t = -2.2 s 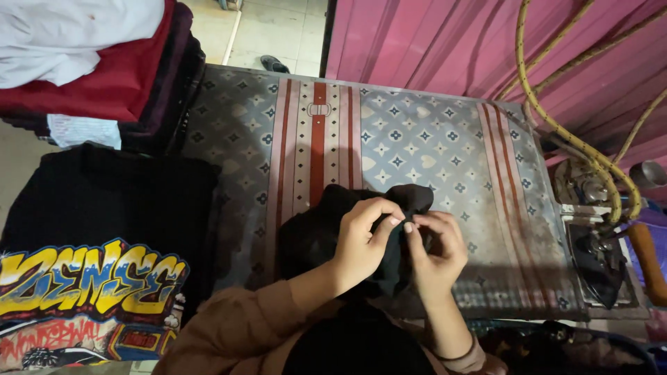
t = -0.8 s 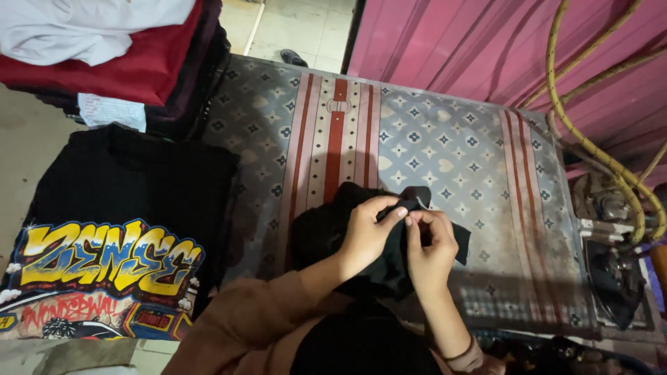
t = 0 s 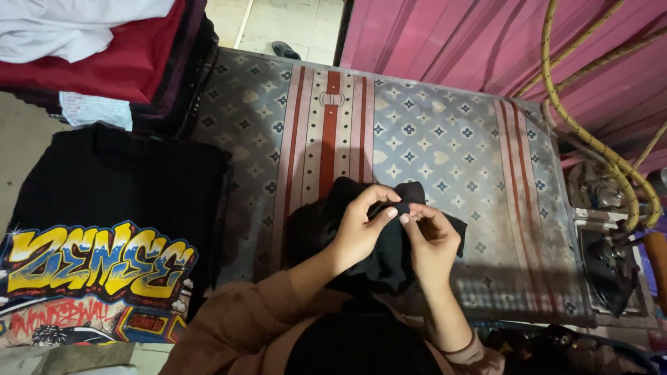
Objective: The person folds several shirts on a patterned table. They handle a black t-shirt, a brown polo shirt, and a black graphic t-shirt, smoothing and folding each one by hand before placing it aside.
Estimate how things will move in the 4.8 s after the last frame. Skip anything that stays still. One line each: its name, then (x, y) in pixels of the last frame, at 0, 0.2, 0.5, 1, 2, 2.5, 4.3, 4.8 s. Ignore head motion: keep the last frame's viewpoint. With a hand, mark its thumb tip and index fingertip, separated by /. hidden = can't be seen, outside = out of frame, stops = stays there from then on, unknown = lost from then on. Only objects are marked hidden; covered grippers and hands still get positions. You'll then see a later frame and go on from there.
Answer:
left hand: (396, 211)/(395, 201) (395, 212)/(395, 202) (389, 210)/(399, 204) (392, 210)/(391, 211) (377, 274)/(389, 245) (361, 227)/(356, 214) unknown
right hand: (404, 217)/(412, 206) (406, 220)/(412, 209) (407, 218)/(414, 215) (399, 222)/(409, 217) (421, 231)/(424, 207) (406, 239)/(395, 207) unknown

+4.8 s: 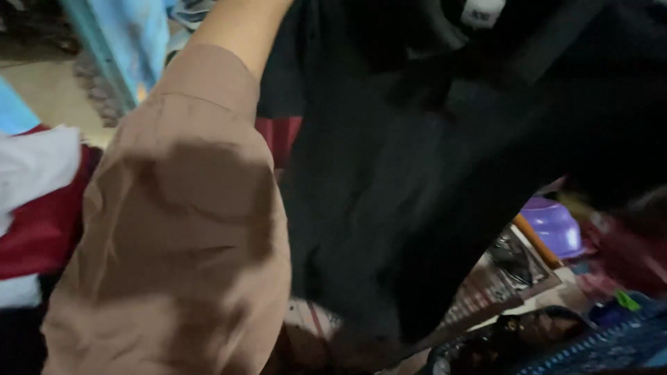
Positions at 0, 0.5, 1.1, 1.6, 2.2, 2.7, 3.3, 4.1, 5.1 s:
black polo shirt: hidden (338, 205) (304, 242) (311, 236) (317, 249) (329, 247) (317, 260) (307, 237) (312, 248)

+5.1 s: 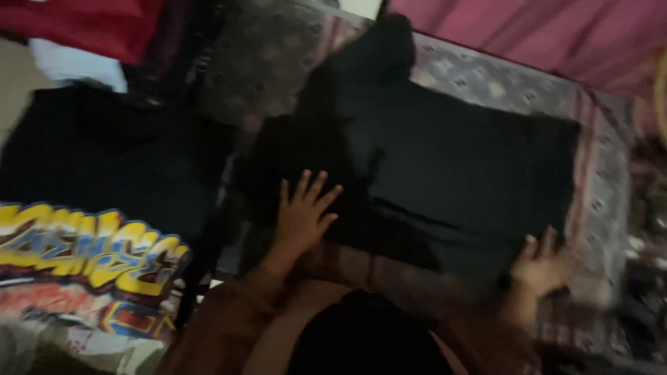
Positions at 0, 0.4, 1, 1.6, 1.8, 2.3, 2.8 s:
black polo shirt: (412, 172) (395, 177) (398, 195) (395, 205) (398, 201) (396, 202) (392, 203)
left hand: (336, 214)/(336, 186) (313, 93)/(300, 64) (291, 129)/(299, 125) (288, 115)/(286, 112) (305, 110)/(289, 103) (317, 114)/(308, 105) (331, 178)/(341, 169)
right hand: (546, 237)/(570, 235) (527, 156)/(528, 137) (540, 213)/(538, 197) (536, 249)/(542, 229) (557, 210)/(570, 209) (547, 221)/(555, 223) (530, 232)/(549, 227)

